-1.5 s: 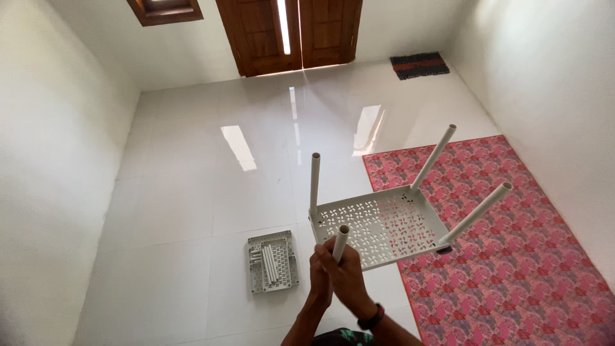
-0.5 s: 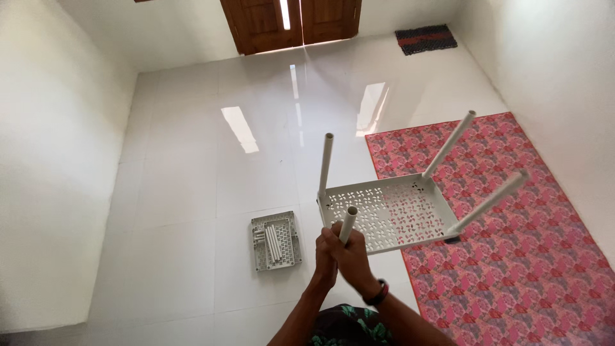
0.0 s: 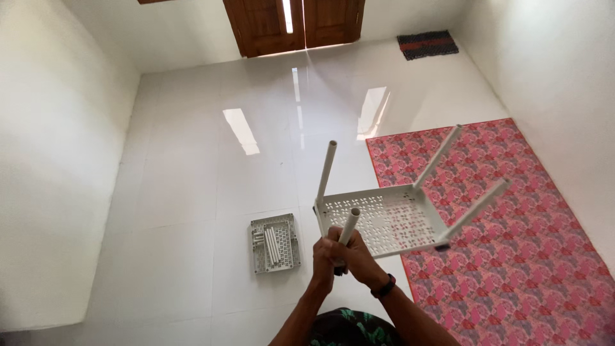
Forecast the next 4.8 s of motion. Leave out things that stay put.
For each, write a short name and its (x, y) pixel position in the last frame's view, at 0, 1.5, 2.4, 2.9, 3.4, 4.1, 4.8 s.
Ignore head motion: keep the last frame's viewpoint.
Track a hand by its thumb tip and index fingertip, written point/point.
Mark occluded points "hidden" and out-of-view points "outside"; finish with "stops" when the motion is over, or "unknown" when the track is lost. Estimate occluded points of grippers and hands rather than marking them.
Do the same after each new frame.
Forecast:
grey perforated cart tray: (380, 223) (376, 219) (371, 211) (375, 213) (374, 213) (378, 218) (377, 217)
grey plastic tube: (347, 234) (358, 236) (351, 231) (352, 225) (353, 227) (351, 223) (354, 222)
grey plastic tube: (326, 173) (323, 170) (316, 165) (318, 166) stops
left hand: (327, 237)/(342, 247) (334, 239)/(343, 240) (330, 235)/(339, 236) (330, 234)/(341, 234) (332, 234)/(342, 236) (333, 239)/(341, 240) (332, 235)/(340, 242)
right hand: (328, 242)/(337, 252) (342, 243)/(343, 248) (342, 242)/(336, 238) (339, 237)/(337, 235) (342, 240)/(339, 238) (335, 234)/(329, 234) (338, 234)/(335, 231)

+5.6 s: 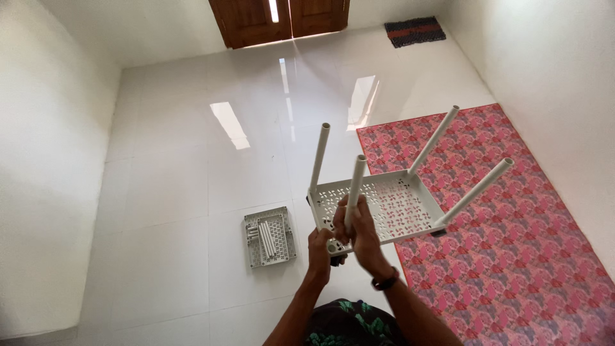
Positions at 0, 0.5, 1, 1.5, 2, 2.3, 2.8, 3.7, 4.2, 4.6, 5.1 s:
grey perforated cart tray: (378, 210) (365, 205) (364, 205) (366, 205) (362, 203) (355, 199) (357, 197) (358, 198) (357, 206) (360, 206) (366, 206)
grey plastic tube: (354, 194) (367, 221) (371, 233) (370, 219) (358, 197) (337, 172) (336, 172) (334, 177) (327, 191) (329, 191) (331, 194)
grey plastic tube: (320, 158) (306, 156) (304, 157) (304, 157) (299, 158) (288, 158) (288, 163) (303, 175) (306, 221) (318, 227) (333, 238)
black caster wheel: (308, 199) hidden hidden hidden hidden hidden hidden (295, 213) (305, 212) (312, 212) (321, 211)
left hand: (331, 231)/(337, 231) (320, 228)/(324, 230) (321, 227)/(326, 229) (320, 229)/(323, 229) (318, 229)/(323, 228) (316, 227)/(321, 224) (322, 228)/(327, 222) (291, 226)/(308, 218) (301, 214)/(315, 217) (316, 218)/(327, 236) (331, 224)/(344, 234)
right hand: (357, 209)/(343, 207) (372, 222)/(367, 220) (381, 223)/(372, 219) (365, 223)/(364, 218) (351, 246)/(354, 229) (363, 226)/(375, 240) (361, 222)/(356, 218) (378, 222)/(367, 217) (389, 227)/(379, 221) (396, 224)/(384, 218) (400, 216)/(390, 218)

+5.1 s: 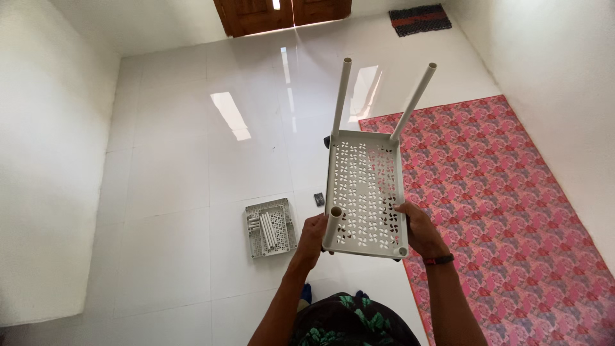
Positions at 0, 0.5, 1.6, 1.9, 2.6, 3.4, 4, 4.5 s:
grey plastic tube: (332, 227) (338, 227) (344, 229) (346, 230) (347, 228) (346, 220) (345, 228) (344, 228)
left hand: (329, 213)/(343, 223) (335, 213)/(344, 224) (339, 221)/(342, 229) (343, 223)/(344, 232) (340, 221)/(343, 229) (339, 221)/(343, 230) (342, 226)/(339, 235) (339, 219)/(341, 230)
right hand: (399, 205)/(389, 208) (365, 221)/(367, 198) (329, 227)/(330, 242) (330, 226)/(337, 246) (330, 224)/(330, 241) (334, 226)/(330, 230) (323, 231)/(334, 247) (331, 227)/(328, 234)

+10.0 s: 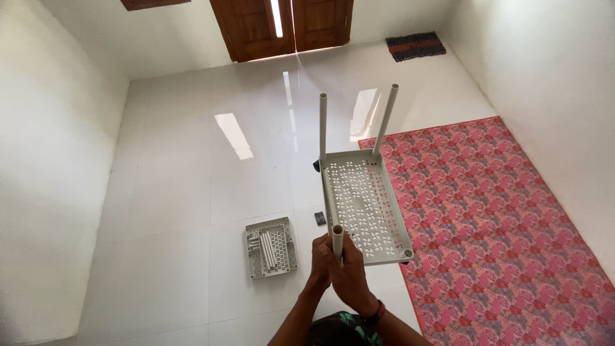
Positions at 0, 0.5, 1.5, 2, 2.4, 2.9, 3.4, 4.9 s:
left hand: (339, 238)/(339, 250) (339, 240)/(342, 243) (342, 239)/(343, 246) (337, 236)/(340, 249) (336, 236)/(338, 247) (338, 236)/(340, 246) (336, 237)/(339, 234) (334, 236)/(339, 248)
right hand: (324, 247)/(326, 246) (323, 248)/(325, 249) (324, 257)/(325, 256) (329, 259)/(326, 256) (326, 256)/(326, 252) (323, 254)/(322, 247) (320, 252)/(321, 244) (323, 247)/(320, 255)

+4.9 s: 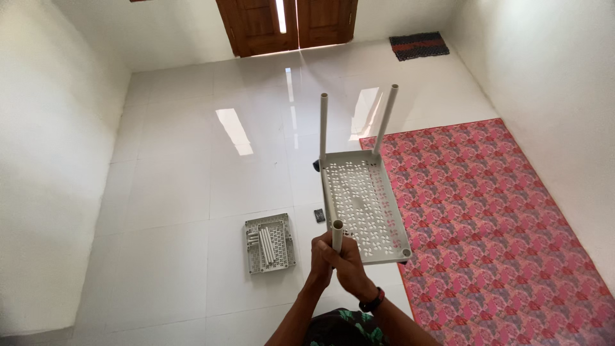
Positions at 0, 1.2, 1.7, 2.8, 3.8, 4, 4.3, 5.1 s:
grey perforated cart tray: (362, 206) (365, 210) (357, 207) (356, 207) (352, 204) (346, 201) (335, 194) (338, 197)
grey plastic tube: (331, 200) (332, 202) (327, 200) (338, 203) (380, 193) (376, 191) (366, 184) (365, 186)
grey plastic tube: (336, 241) (344, 214) (358, 198) (349, 205) (372, 189) (369, 188) (359, 185) (357, 186)
left hand: (334, 234)/(338, 246) (335, 237)/(342, 249) (334, 234)/(339, 243) (327, 230)/(339, 242) (328, 229)/(336, 243) (325, 228)/(334, 240) (323, 226)/(331, 233) (333, 229)/(340, 235)
right hand: (323, 244)/(320, 252) (341, 231)/(333, 226) (361, 230)/(356, 204) (335, 231)/(335, 215) (367, 225)/(370, 207) (378, 219)/(388, 203) (378, 233)/(380, 241) (367, 238)/(362, 234)

